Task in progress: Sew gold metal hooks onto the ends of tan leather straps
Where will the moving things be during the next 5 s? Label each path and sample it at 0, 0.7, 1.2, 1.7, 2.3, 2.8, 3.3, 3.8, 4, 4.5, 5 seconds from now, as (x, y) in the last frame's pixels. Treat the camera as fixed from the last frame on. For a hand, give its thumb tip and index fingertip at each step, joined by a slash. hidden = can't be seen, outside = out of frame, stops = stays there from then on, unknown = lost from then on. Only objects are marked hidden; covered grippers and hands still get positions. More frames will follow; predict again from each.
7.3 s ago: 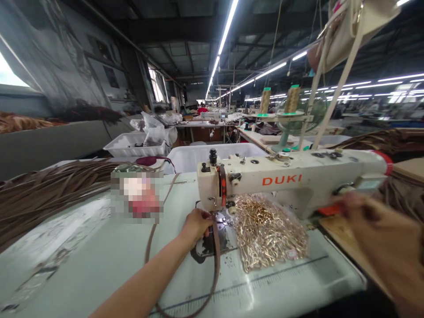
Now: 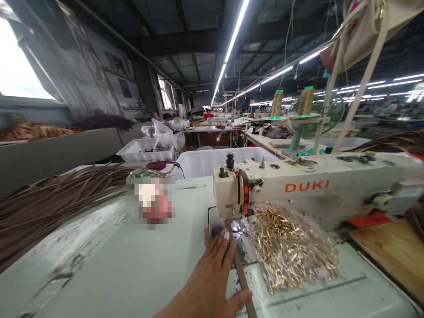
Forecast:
tan leather strap: (242, 278) (241, 275) (243, 282) (243, 280) (242, 280) (237, 265) (232, 243) (226, 225) (226, 226) (200, 203) (195, 211)
left hand: (244, 295)/(236, 242) (243, 297)/(237, 242) (243, 292)/(238, 242) (243, 293)/(238, 242) (243, 294)/(237, 244) (240, 294)/(235, 245) (234, 251)/(236, 245) (229, 230)/(232, 220) (229, 229)/(233, 223) (218, 237)/(229, 227) (217, 240)/(227, 229)

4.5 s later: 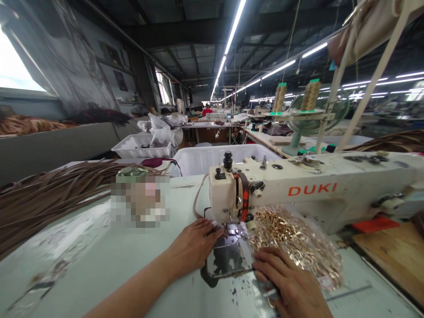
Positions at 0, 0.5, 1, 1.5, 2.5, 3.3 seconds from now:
tan leather strap: (196, 205) (190, 213) (186, 210) (195, 241) (191, 255) (190, 254)
left hand: (214, 242)/(226, 231) (213, 244)/(224, 232) (210, 276)/(226, 235) (236, 310)/(232, 250) (232, 296)/(236, 271) (228, 294)/(238, 269)

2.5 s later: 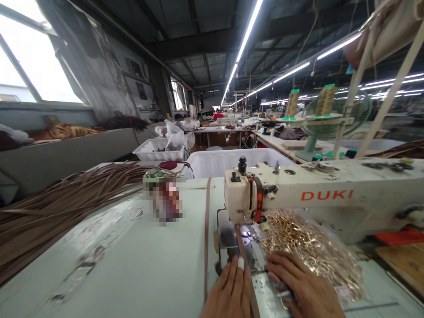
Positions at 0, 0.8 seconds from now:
right hand: (293, 290)/(267, 266) (286, 282)/(265, 266)

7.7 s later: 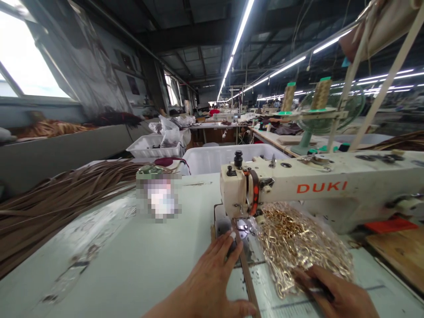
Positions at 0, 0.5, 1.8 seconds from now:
tan leather strap: (246, 272) (247, 274) (254, 300)
left hand: outside/(241, 242) outside/(242, 244) (249, 302)/(252, 265)

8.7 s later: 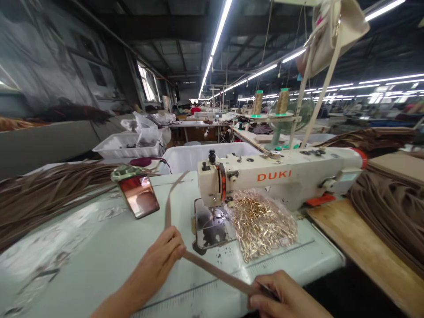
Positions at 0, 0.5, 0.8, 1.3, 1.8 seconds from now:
tan leather strap: (185, 254) (181, 256) (179, 257) (174, 259) (180, 260)
dark thread snips: (268, 292) (278, 215) (274, 223) (266, 240) (268, 276)
gold metal hook: hidden hidden (245, 207) (250, 254) (246, 261)
right hand: (254, 292)/(256, 305) (262, 217)/(262, 224) (249, 213)/(247, 212) (253, 236)/(251, 243) (253, 268)/(248, 269)

